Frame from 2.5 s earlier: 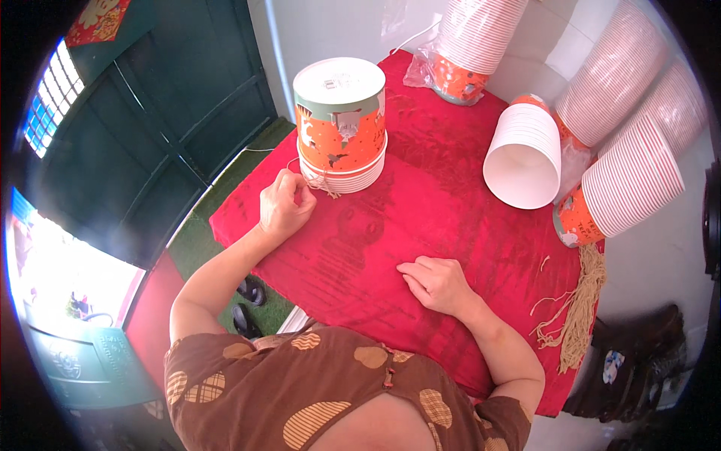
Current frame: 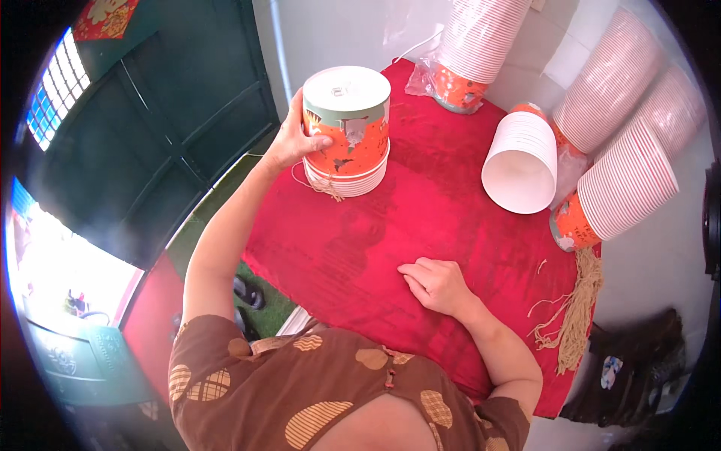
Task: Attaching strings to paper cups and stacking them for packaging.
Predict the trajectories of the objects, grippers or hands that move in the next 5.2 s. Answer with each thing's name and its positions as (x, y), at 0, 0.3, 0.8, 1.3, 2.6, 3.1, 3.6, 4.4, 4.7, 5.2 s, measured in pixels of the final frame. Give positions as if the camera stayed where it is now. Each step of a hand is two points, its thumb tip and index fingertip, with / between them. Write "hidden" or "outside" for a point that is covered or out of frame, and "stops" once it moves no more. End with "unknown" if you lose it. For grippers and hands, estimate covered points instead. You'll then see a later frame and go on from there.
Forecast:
right hand: (408, 278)/(405, 272) (408, 278)/(405, 271) (408, 279)/(406, 271) (408, 278)/(405, 271) (407, 279)/(406, 273) (408, 279)/(406, 272) (408, 279)/(405, 272) (405, 277)/(403, 270) (403, 272)/(403, 267) (509, 221)/(513, 220)

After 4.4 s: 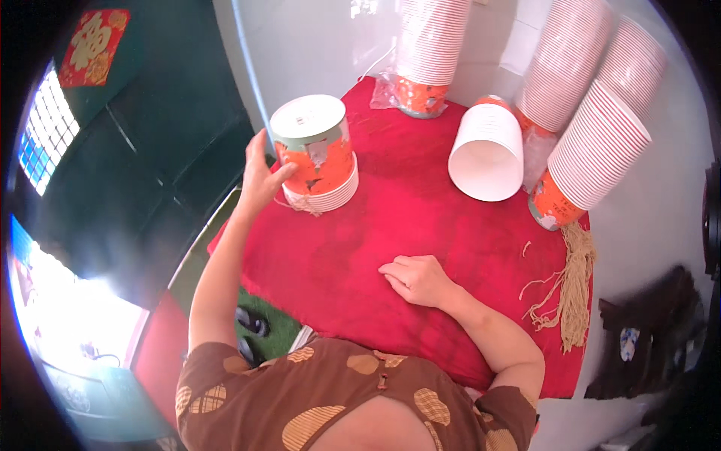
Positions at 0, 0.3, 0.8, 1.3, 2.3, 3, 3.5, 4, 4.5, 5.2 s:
orange Halloween paper cup with white interior: (486, 168) (486, 168) (486, 168) (482, 168) (482, 179) (478, 202) (461, 194) (455, 197) stops
piece of tan twine: (543, 281) (543, 281) (543, 281) (543, 281) (543, 281) (543, 281) (543, 281) (543, 281) (528, 285) (522, 291)
left hand: (288, 164)/(262, 131) (359, 182)/(359, 175) (437, 167)/(430, 167) (445, 169)/(442, 169) (437, 178)/(448, 174) (416, 110)/(430, 103) (440, 247)/(436, 230) (436, 231)/(415, 217) (441, 227)/(442, 197) (442, 221)/(445, 191)
right hand: (387, 279)/(384, 272) (384, 274)/(384, 270) (484, 208)/(487, 207) (503, 195)/(509, 198) (502, 214)/(505, 203) (529, 224)/(537, 192) (502, 221)/(494, 216) (542, 249)/(540, 252) (531, 288)/(531, 280) (526, 288)/(530, 286)

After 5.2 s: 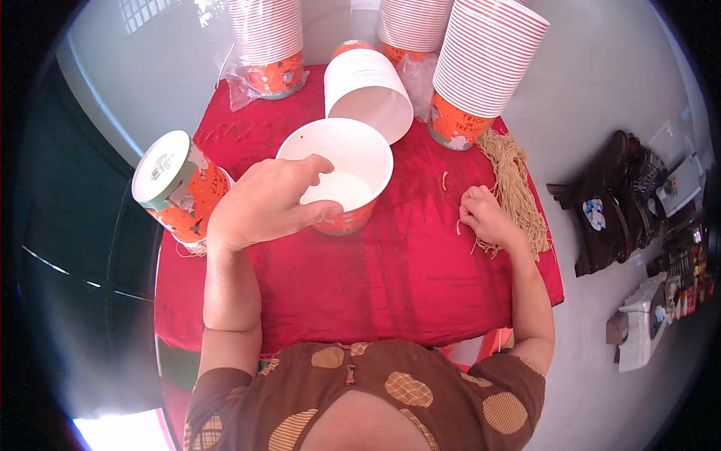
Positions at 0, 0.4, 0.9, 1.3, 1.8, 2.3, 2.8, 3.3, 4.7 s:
orange Halloween paper cup with white interior: (340, 175) (340, 175) (340, 175) (340, 175) (348, 155) (350, 150) (349, 153) (352, 171) (335, 163)
piece of tan twine: (461, 223) (471, 179) (439, 192) (473, 189) (491, 187) (489, 189) (483, 191) (468, 194) (454, 211)
left hand: (334, 204)/(325, 169) (340, 202)/(342, 173) (367, 210)/(366, 199) (360, 208)/(363, 205) (366, 182)/(360, 186) (367, 190)/(361, 195) (359, 200)/(355, 197) (349, 178)/(345, 175) (360, 192)/(371, 179)
right hand: (464, 218)/(467, 215) (427, 198)/(432, 196) (391, 197)/(397, 192) (382, 201)/(387, 198) (386, 200)/(392, 196) (381, 203)/(386, 200) (380, 207)/(388, 203) (402, 218)/(410, 220) (380, 206)/(387, 205)

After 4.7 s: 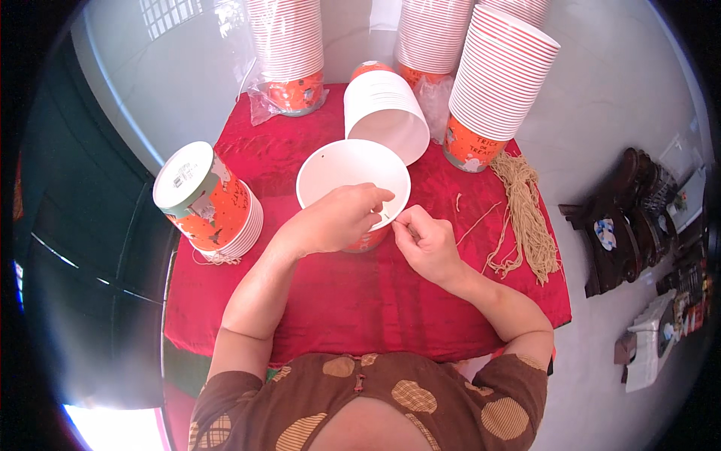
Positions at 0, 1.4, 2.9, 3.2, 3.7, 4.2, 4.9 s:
orange Halloween paper cup with white interior: (354, 184) (319, 189) (318, 198) stops
piece of tan twine: (466, 235) (459, 242) (453, 246) (456, 245) (441, 236) (436, 235) (436, 232)
left hand: (377, 212)/(388, 200) (349, 231)/(343, 230) (355, 224)/(354, 229) (359, 223)/(359, 225) (359, 228)/(360, 222) stops
right hand: (396, 226)/(402, 226) (363, 220)/(366, 238) (365, 215)/(380, 224) (368, 219)/(382, 225) (369, 225)/(373, 227) (371, 228)/(373, 229) (381, 229)/(372, 207)

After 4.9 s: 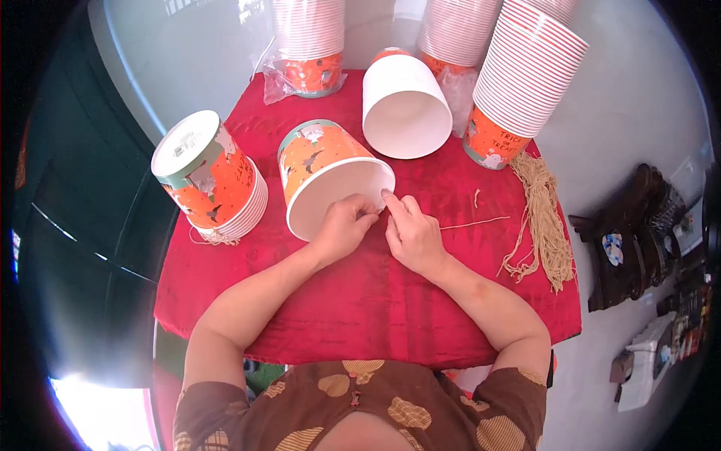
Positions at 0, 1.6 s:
right hand: (394, 219)/(386, 194) (385, 221)/(387, 218)

